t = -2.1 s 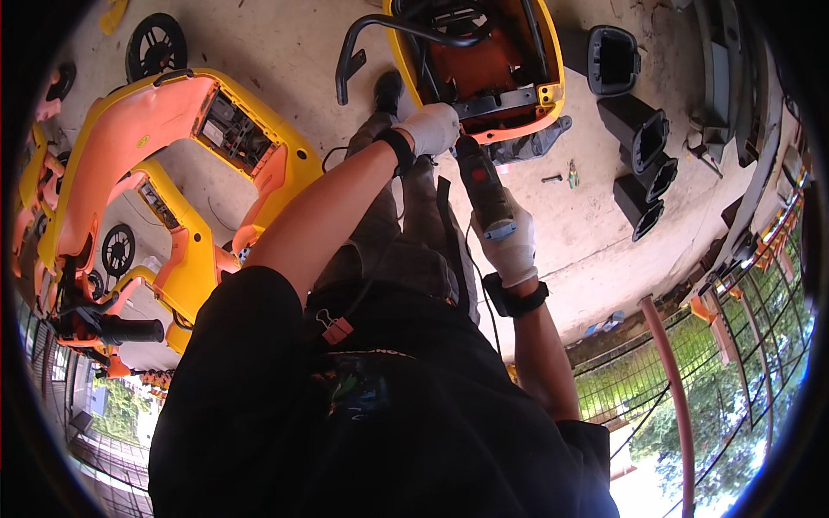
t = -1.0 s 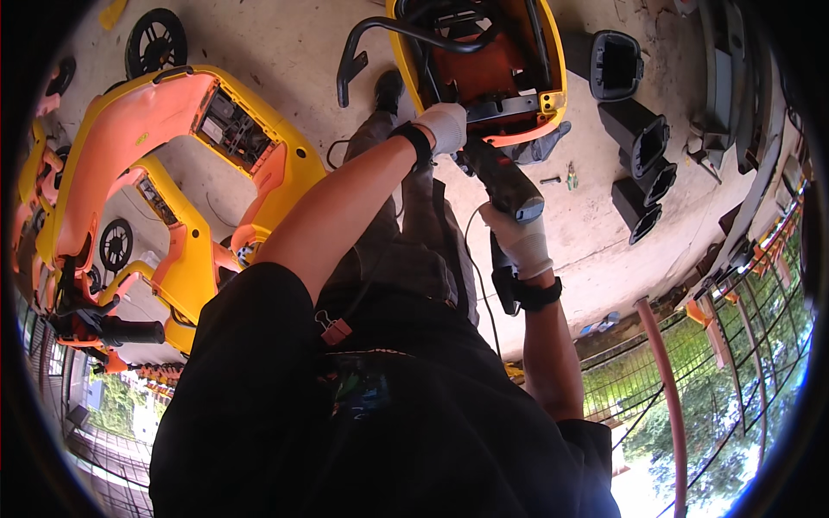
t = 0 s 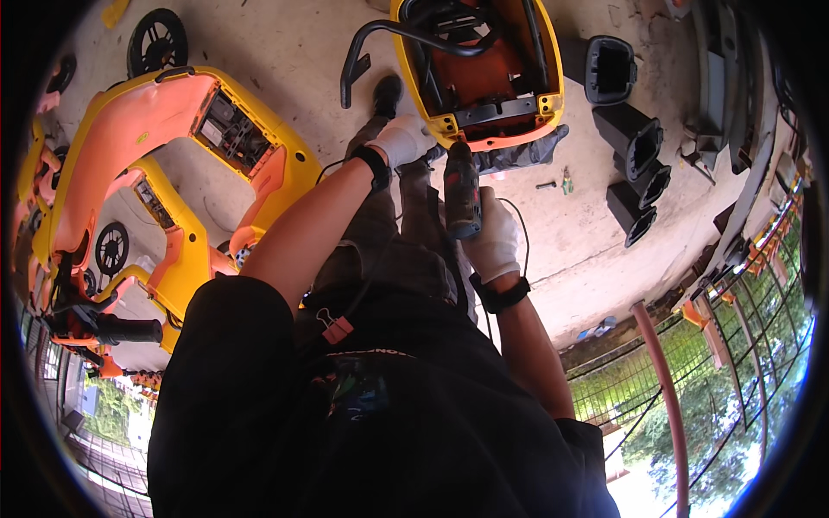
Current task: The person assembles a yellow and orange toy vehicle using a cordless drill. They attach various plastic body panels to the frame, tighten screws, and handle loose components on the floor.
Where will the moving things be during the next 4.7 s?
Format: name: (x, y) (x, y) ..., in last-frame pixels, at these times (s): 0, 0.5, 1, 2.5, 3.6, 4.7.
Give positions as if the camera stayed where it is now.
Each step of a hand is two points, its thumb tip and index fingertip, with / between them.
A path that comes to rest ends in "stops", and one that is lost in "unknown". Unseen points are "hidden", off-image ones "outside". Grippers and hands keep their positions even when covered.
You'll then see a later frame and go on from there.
dark cordless drill: (462, 194) (471, 190) stops
left hand: (433, 140)/(423, 143) (432, 139)/(421, 143) (432, 136)/(422, 143) (440, 123)/(433, 137) stops
right hand: (455, 211)/(478, 203) (464, 210)/(482, 204) (464, 208)/(484, 204) (508, 182)/(509, 181) (498, 204)/(499, 190) (489, 210)/(495, 195)

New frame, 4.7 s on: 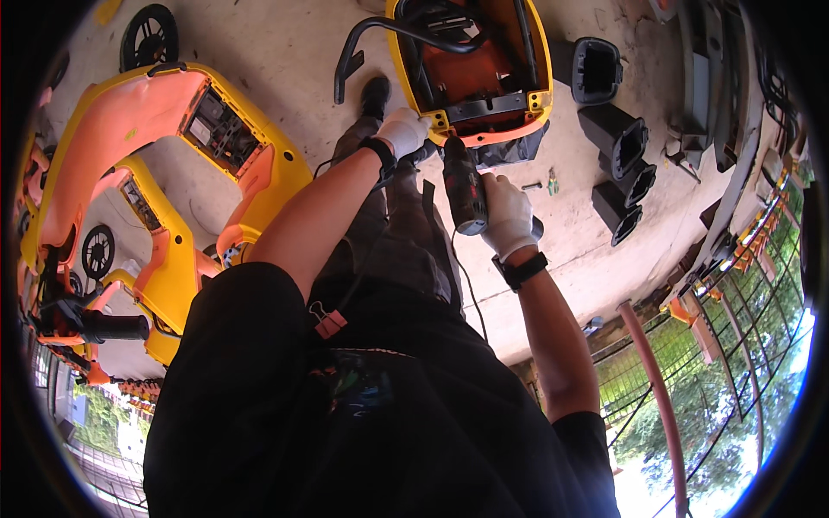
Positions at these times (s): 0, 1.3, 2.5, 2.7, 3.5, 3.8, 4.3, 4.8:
dark cordless drill: (465, 189) (526, 249) hidden hidden hidden hidden hidden hidden
black tubular metal rack: (411, 34) (414, 37) (475, 64) (442, 61) (496, 177) (430, 198) (258, 283) (257, 252)
left hand: (426, 116)/(418, 127) (435, 49)/(436, 70) (500, 109)/(503, 125) (469, 133)/(478, 152) (536, 280)/(539, 275) (491, 289)/(493, 288) (292, 336)/(314, 324) (308, 326)/(325, 310)
right hand: (480, 204)/(486, 189) (521, 269)/(527, 255) unknown

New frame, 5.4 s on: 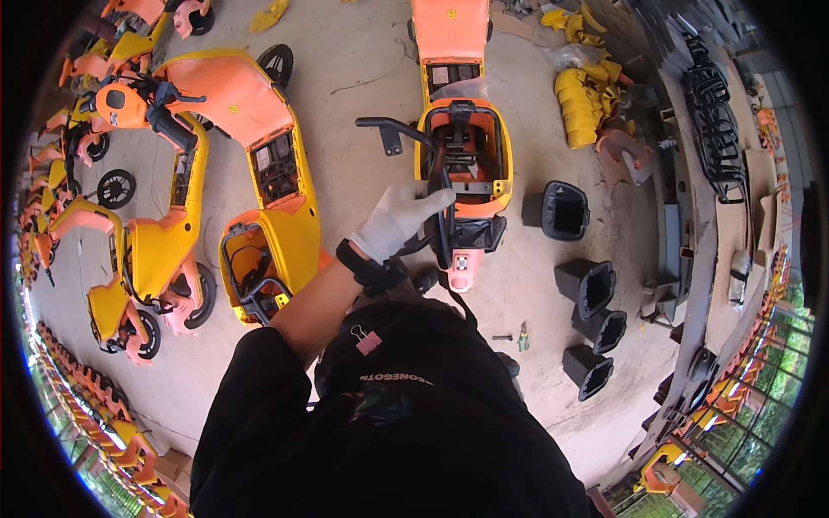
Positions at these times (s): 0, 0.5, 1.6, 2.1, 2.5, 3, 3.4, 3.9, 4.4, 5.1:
dark cordless drill: hidden hidden hidden hidden hidden hidden hidden (539, 315) (548, 256) (571, 257)
black tubular metal rack: (434, 179) (476, 165) (474, 122) (469, 120) (462, 120) stops
left hand: (451, 192)/(444, 209) (501, 147)/(497, 155) (428, 91)/(439, 101) (424, 81)/(435, 91) (435, 119)/(436, 122) (437, 122)/(440, 124) (444, 151)/(454, 151) (478, 206)/(476, 214) (485, 203)/(491, 212) (500, 208)/(505, 213)

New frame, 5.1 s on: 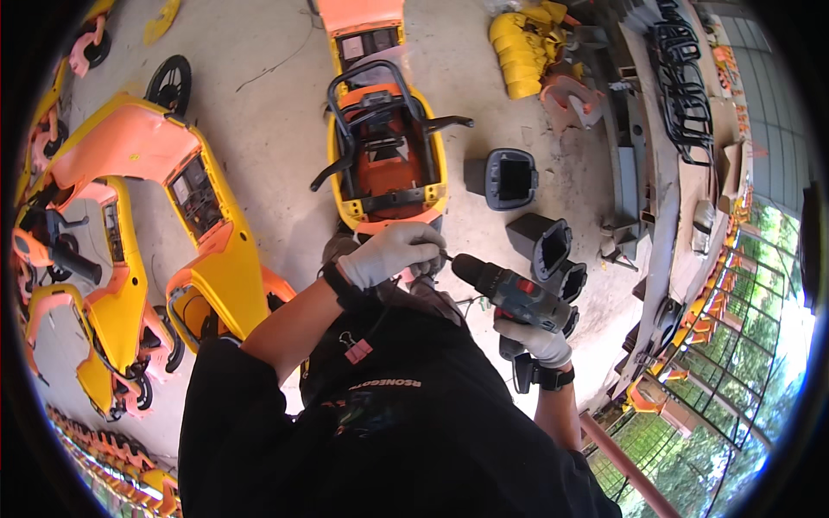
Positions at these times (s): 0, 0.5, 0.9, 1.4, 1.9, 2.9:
dark cordless drill: (521, 298) (564, 307) (566, 302) (553, 303) (553, 307) (554, 289)
left hand: (436, 250)/(444, 251) (492, 279)/(494, 283) (493, 275)/(495, 278) (476, 282)/(478, 286) (481, 286)/(476, 297) (478, 281)/(474, 297)
right hand: (499, 324)/(502, 314) (556, 336)/(550, 307) (560, 333)/(552, 299) (546, 334)/(539, 306) (543, 334)/(542, 317) (548, 320)/(546, 305)

